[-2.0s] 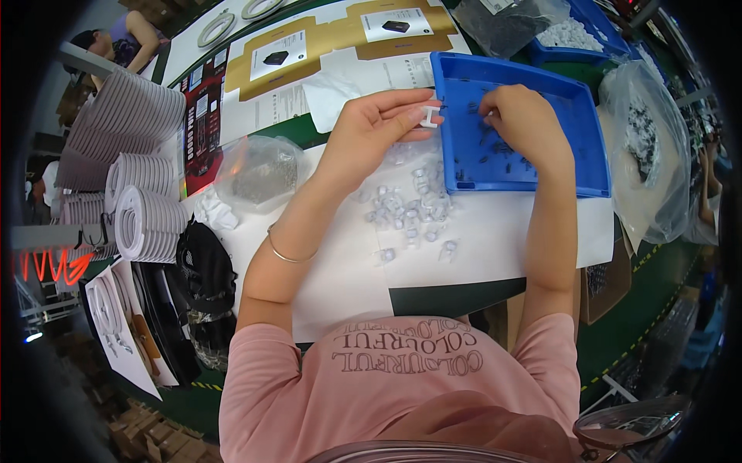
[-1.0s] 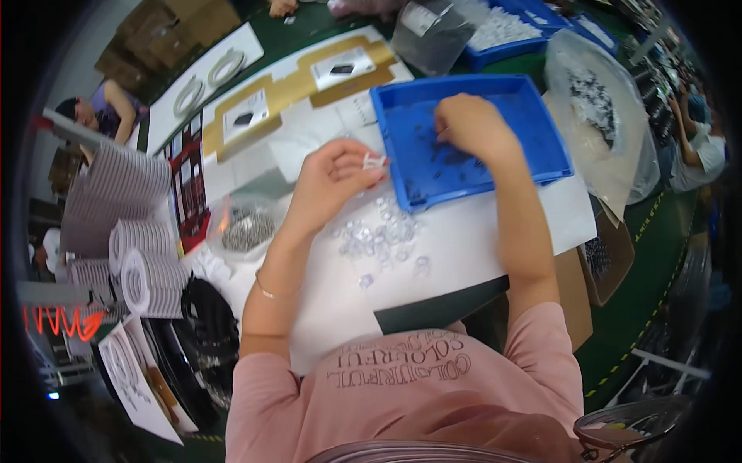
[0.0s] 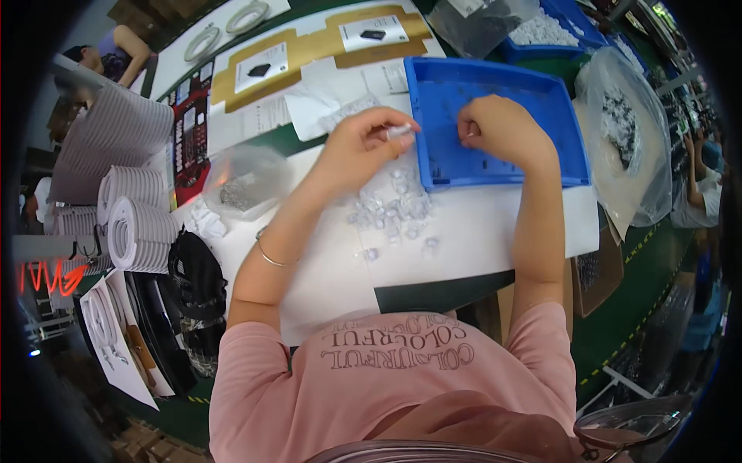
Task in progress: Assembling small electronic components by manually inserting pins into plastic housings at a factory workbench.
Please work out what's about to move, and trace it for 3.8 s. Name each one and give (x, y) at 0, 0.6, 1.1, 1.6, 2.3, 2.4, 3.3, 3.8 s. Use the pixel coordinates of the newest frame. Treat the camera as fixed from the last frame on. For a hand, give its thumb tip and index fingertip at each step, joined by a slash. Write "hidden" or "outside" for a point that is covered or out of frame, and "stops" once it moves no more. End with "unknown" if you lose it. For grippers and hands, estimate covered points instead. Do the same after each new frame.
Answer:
white plastic housing: (399, 131) (437, 116) (432, 107) (436, 126) (407, 122) (401, 120) stops
small metal pin: hidden (473, 120) (465, 116) (490, 106) (421, 117) (406, 121) (408, 118) (401, 123)
left hand: (408, 142)/(411, 131) (457, 129)/(451, 128) (458, 110)/(454, 118) (461, 129)/(442, 128) (418, 142)/(405, 122) (417, 144)/(397, 118) (405, 131)/(410, 107) (407, 130)/(411, 120)
right hand: (475, 144)/(471, 139) (472, 130)/(475, 124) (475, 119)/(481, 115) (494, 108)/(496, 104) (441, 117)/(437, 113) (428, 123)/(424, 118) stops

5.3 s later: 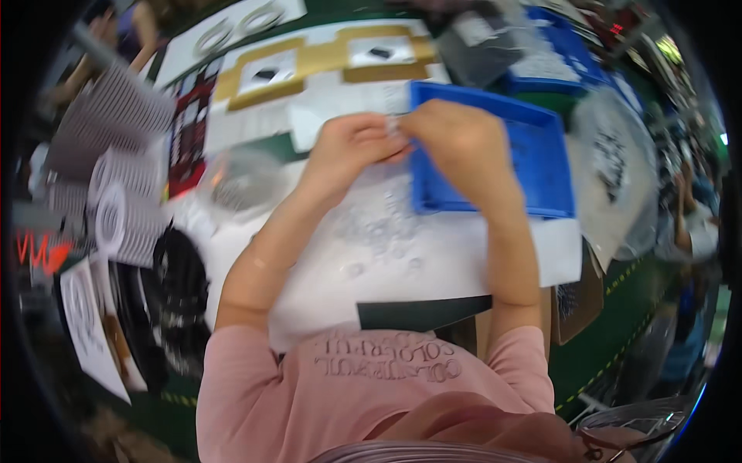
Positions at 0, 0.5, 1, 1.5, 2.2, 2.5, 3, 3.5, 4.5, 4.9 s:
white plastic housing: (393, 125) (382, 130) (379, 122) (381, 123) (387, 132) (396, 142) (404, 157) (401, 152) (395, 146) (405, 154)
small metal pin: hidden hidden hidden hidden (371, 136) (373, 142) hidden hidden (371, 145) (380, 150)
left hand: (396, 143)/(399, 132) (391, 147)/(395, 130) (387, 133)/(392, 120) (389, 137)/(391, 120) (388, 144)/(393, 131) (395, 156)/(402, 142) (398, 171)/(409, 154) (394, 167)/(404, 151) (390, 160)/(398, 145) (399, 164)/(407, 153)
right hand: (418, 139)/(412, 132) (413, 133)/(394, 126) (411, 135)/(394, 125) (415, 137)/(392, 125) (415, 130)/(420, 124) (418, 123)/(418, 113) (409, 124)/(408, 115) (398, 128)/(402, 121) (415, 129)/(408, 122) (418, 130)/(413, 126)

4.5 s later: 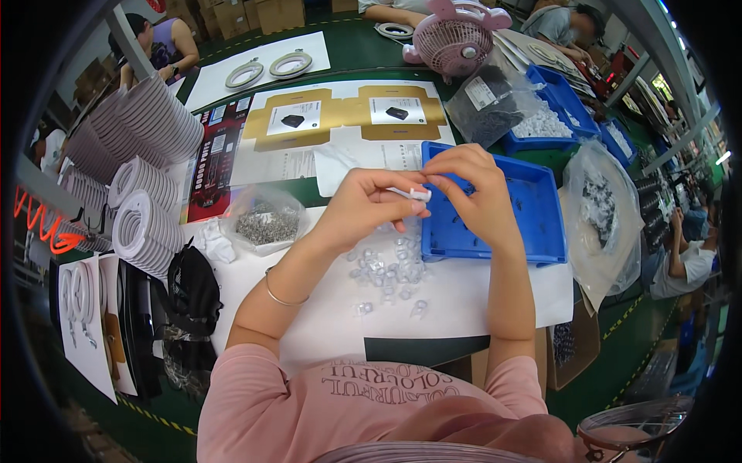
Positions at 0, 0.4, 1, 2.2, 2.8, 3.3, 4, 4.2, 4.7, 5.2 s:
white plastic housing: (420, 194) (427, 202) (434, 192) (409, 182) (407, 174) (407, 171) (414, 171) (417, 172) (414, 177) (418, 179)
small dark spring: hidden hidden hidden (412, 187) (408, 179) (410, 176) (419, 174) (422, 173) (417, 180) hidden
left hand: (416, 206)/(422, 193) (422, 210)/(428, 201) (429, 209)/(435, 198) (409, 193)/(411, 182) (410, 186)/(412, 181) (411, 184)/(416, 180) (420, 188)/(424, 176) (421, 191)/(425, 177) stops
right hand: (437, 181)/(433, 174) (438, 182)/(435, 178) (448, 174)/(446, 173) (431, 186)/(421, 178) (421, 178)/(415, 172) (427, 180)/(418, 174) (432, 176)/(427, 174) stops

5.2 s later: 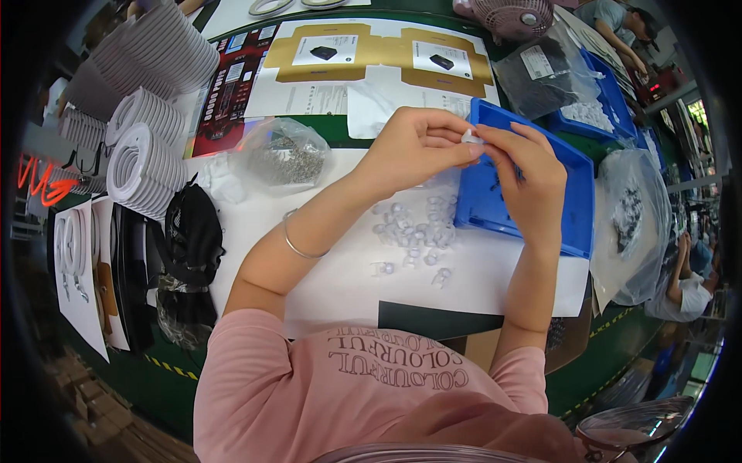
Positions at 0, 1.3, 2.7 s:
white plastic housing: (472, 138) (535, 119) hidden
left hand: (472, 155)/(475, 139) (491, 199)/(494, 182) (497, 220)/(500, 204)
right hand: (490, 144)/(488, 132) (549, 136)/(552, 131) (636, 145)/(631, 145)

